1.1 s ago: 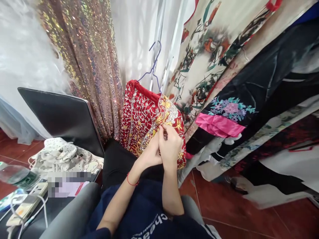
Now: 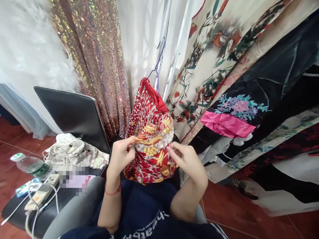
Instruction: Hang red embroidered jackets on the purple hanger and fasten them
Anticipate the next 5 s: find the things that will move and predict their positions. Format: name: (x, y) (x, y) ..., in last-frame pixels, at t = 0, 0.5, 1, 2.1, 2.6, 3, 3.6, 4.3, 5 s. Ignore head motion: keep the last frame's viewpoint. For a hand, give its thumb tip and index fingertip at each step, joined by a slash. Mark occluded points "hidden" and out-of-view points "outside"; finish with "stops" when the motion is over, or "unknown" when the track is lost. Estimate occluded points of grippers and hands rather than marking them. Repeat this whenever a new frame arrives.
red and gold embroidered jacket: (151, 149) (140, 153) (134, 146) (142, 133) (123, 106) (81, 85) (66, 106) (65, 105) (64, 100)
left hand: (131, 148)/(136, 150) (120, 151)/(116, 162) (112, 119)/(117, 119) (128, 128)/(130, 121) (97, 74)/(105, 74) (49, 61)/(53, 64) (38, 110)/(49, 111) (95, 97)/(94, 97) (80, 107)/(80, 96)
right hand: (165, 148)/(171, 157) (159, 135)/(155, 125) (165, 156)/(160, 156) (164, 99)/(169, 98) (136, 75)/(136, 62) (95, 85)/(85, 79) (91, 130)/(85, 129) (98, 134)/(92, 133) (101, 100)/(99, 98)

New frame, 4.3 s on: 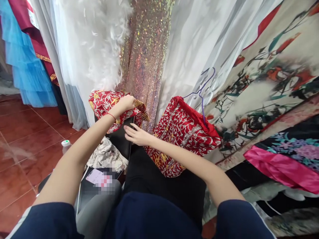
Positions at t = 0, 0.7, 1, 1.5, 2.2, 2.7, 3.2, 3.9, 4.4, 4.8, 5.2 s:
red and gold embroidered jacket: (115, 108) (113, 104) (110, 106) (108, 104) stops
red embroidered skirt: (182, 136) (182, 136) (182, 136) (181, 139) (185, 141) (186, 140) (188, 140) (188, 139) (188, 139) (189, 140) (186, 138)
left hand: (136, 104)/(134, 105) (123, 111)/(125, 102) (129, 113)/(130, 99) (176, 107)/(177, 101) (178, 108)/(175, 112) (177, 109)/(176, 105) (176, 109)/(176, 107) (177, 114)/(176, 109) (176, 114)/(176, 110) (176, 116)/(176, 110) (172, 117)/(175, 109)
right hand: (131, 138)/(126, 135) (140, 108)/(137, 105) (148, 110)/(147, 104) (186, 115)/(188, 115) (186, 118)/(186, 113) (183, 117)/(180, 112) (180, 135)/(175, 135) (173, 148)/(171, 151) (180, 124)/(178, 116) (175, 130)/(176, 125) (173, 154)/(172, 152)

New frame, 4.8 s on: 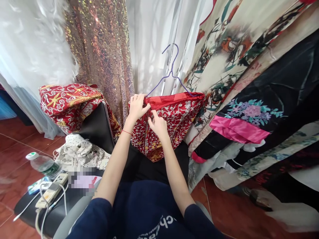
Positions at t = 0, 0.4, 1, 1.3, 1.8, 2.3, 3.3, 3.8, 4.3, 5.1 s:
red embroidered skirt: (165, 125) (164, 123) (164, 124) (165, 123) (164, 119) (163, 113) (163, 113) (164, 117) (167, 118) (167, 116)
left hand: (148, 104)/(147, 97) (144, 106)/(146, 97) (144, 104)/(146, 96) (145, 103)/(146, 96) (146, 104)/(148, 98) (146, 101)/(147, 98) (144, 97)/(146, 97) (146, 95)/(149, 94) (147, 97)/(147, 92) (143, 99)/(143, 93)
right hand: (150, 118)/(150, 113) (155, 141)/(154, 139) (154, 125)/(153, 125) (151, 109)/(152, 109) (148, 105)/(148, 109) (147, 106)/(148, 113) (146, 101)/(146, 107) (147, 105)/(149, 111) (144, 122)/(145, 128) (142, 117)/(140, 116)

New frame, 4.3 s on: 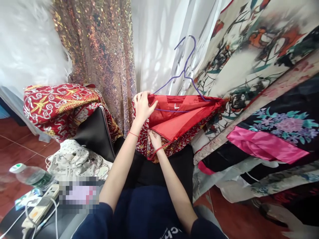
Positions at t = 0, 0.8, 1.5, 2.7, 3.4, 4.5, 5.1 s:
red embroidered skirt: (174, 125) (175, 124) (167, 127) (161, 134) (154, 146) (157, 137) (152, 113)
left hand: (153, 101)/(152, 95) (147, 103)/(148, 95) (135, 97)/(134, 93) (135, 105)/(134, 108) (136, 133)/(135, 125) (141, 115)/(148, 108) (142, 69)/(143, 62)
right hand: (147, 129)/(149, 136) (146, 126)/(144, 124) (194, 94)/(193, 100) (189, 149)/(193, 133) (179, 147)/(174, 142) (174, 133)/(160, 131) unknown

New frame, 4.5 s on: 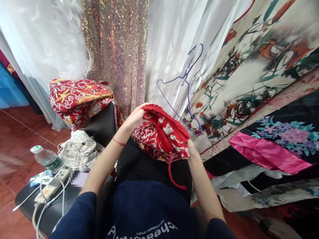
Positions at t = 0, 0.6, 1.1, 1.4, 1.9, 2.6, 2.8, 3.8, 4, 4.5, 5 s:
red embroidered skirt: (162, 134) (159, 111) (140, 113) (136, 104) (89, 85) (76, 110) (86, 115) (91, 115) (82, 108) (79, 115) (79, 117)
left hand: (149, 112)/(155, 107) (154, 71)/(156, 64) (106, 84)/(117, 89) (89, 69)/(94, 73) (16, 70)/(17, 72) (48, 118)/(48, 123) (88, 99)/(93, 95) (73, 82)/(69, 89) (52, 69)/(49, 77) (60, 94)/(54, 97) (88, 101)/(89, 93)

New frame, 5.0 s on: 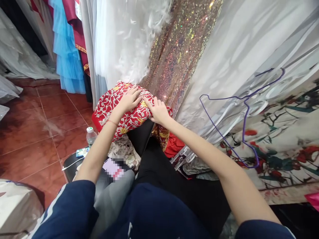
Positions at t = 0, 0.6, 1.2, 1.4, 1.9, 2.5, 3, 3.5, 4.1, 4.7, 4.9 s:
red embroidered skirt: (129, 112) (130, 111) (127, 103) (127, 99) (181, 123) (193, 148) (205, 155) (215, 158) (222, 158) (217, 153) (216, 150)
left hand: (141, 100)/(141, 93) (98, 116)/(99, 121) (103, 94)/(107, 93) (121, 98)/(119, 87) (154, 112)/(151, 113) (192, 123)/(187, 124) (201, 111)/(198, 116) (212, 121)/(208, 123) (208, 127)/(203, 130) (207, 125)/(201, 129) (210, 120)/(203, 123)
right hand: (148, 115)/(146, 97) (127, 129)/(116, 120) (119, 106)/(110, 86) (145, 89)/(141, 74) (195, 121)/(215, 105) (209, 164)/(202, 162) (238, 177)/(244, 183) (255, 186)/(251, 190) (293, 162)/(276, 154) (259, 126)/(250, 129) (259, 126)/(254, 120)

